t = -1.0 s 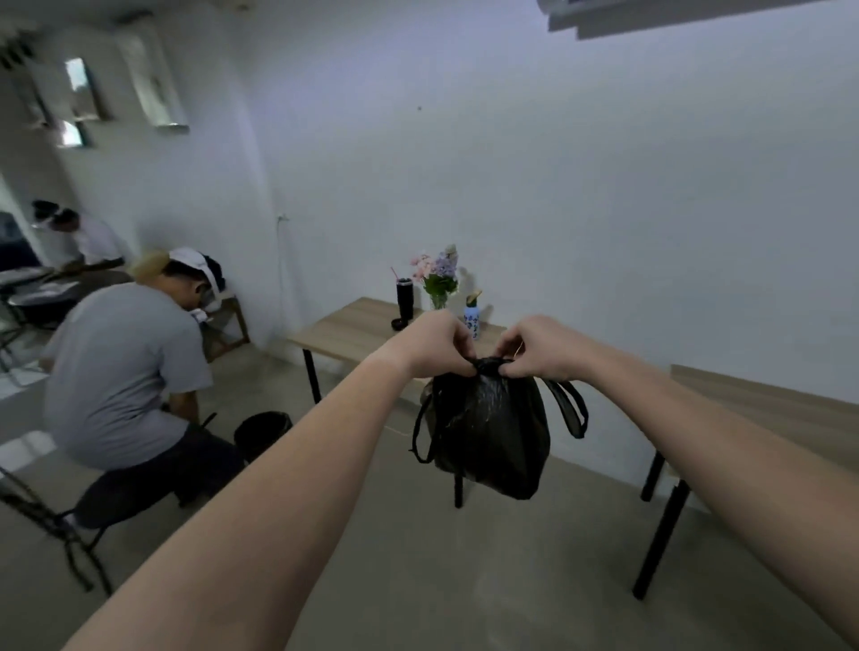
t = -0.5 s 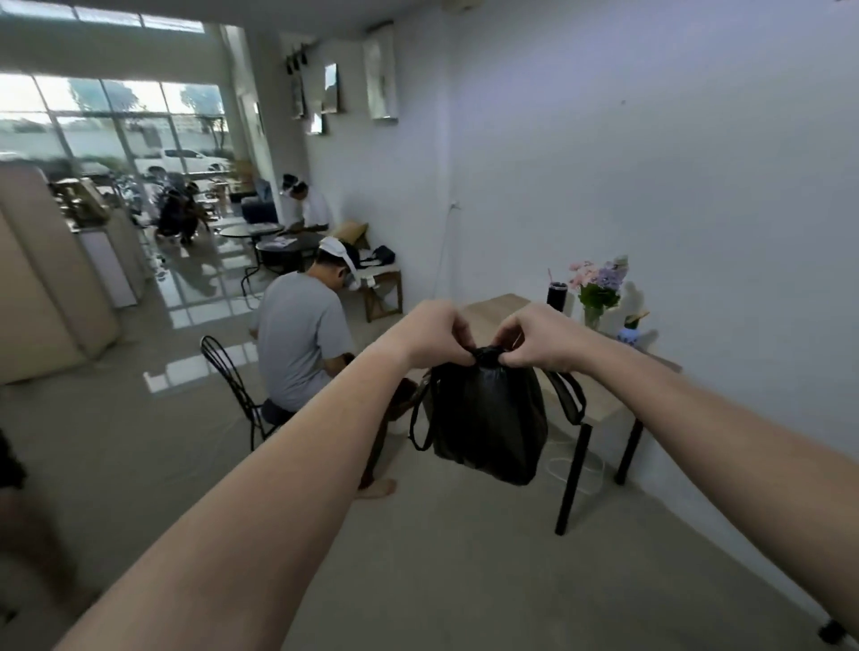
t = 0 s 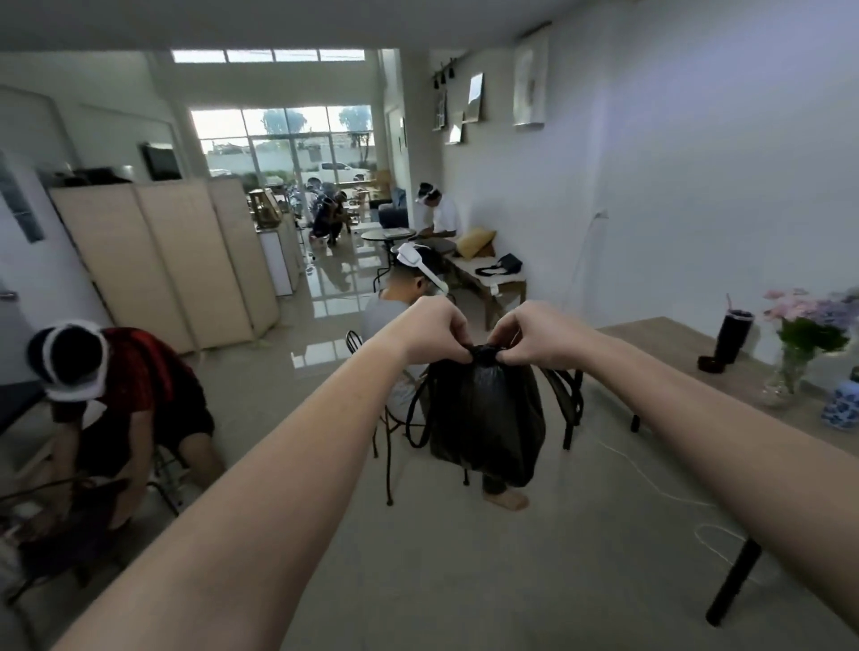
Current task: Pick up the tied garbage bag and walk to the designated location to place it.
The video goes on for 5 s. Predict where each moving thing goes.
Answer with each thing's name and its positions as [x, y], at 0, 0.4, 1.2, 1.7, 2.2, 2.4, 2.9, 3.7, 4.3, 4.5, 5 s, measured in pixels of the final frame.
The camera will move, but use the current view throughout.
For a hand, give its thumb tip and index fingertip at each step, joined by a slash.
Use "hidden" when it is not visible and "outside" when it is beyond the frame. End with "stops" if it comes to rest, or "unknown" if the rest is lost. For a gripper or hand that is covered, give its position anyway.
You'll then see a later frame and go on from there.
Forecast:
tied black garbage bag: [486, 416] [349, 405] [199, 401] [37, 471] outside outside outside outside outside outside outside
left hand: [467, 360]/[463, 357] [326, 358]/[323, 357] [153, 375]/[150, 371] outside outside outside outside outside outside outside outside
right hand: [502, 359]/[491, 355] [363, 352]/[352, 351] [187, 357]/[174, 359] [15, 419]/[1, 419] outside outside outside outside outside outside outside

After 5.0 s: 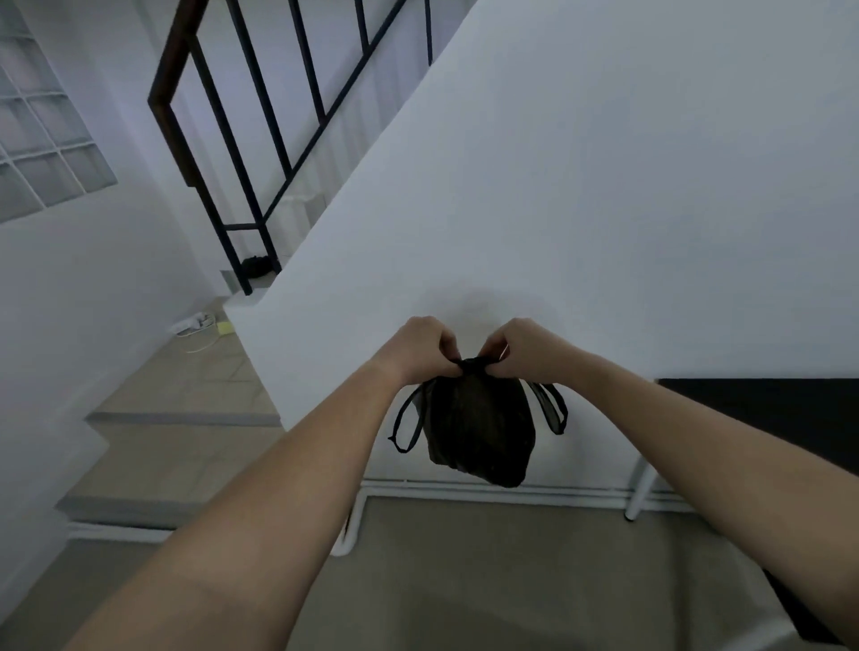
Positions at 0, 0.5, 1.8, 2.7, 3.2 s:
tied black garbage bag: [479, 423] [447, 389] [446, 472] [454, 516] [453, 512]
left hand: [457, 374]/[456, 370] [434, 360]/[431, 357] [435, 463]/[435, 461] [443, 511]/[444, 506] [441, 502]/[442, 496]
right hand: [493, 370]/[481, 367] [465, 361]/[456, 359] [454, 459]/[449, 460] [459, 508]/[454, 504] [457, 503]/[454, 498]

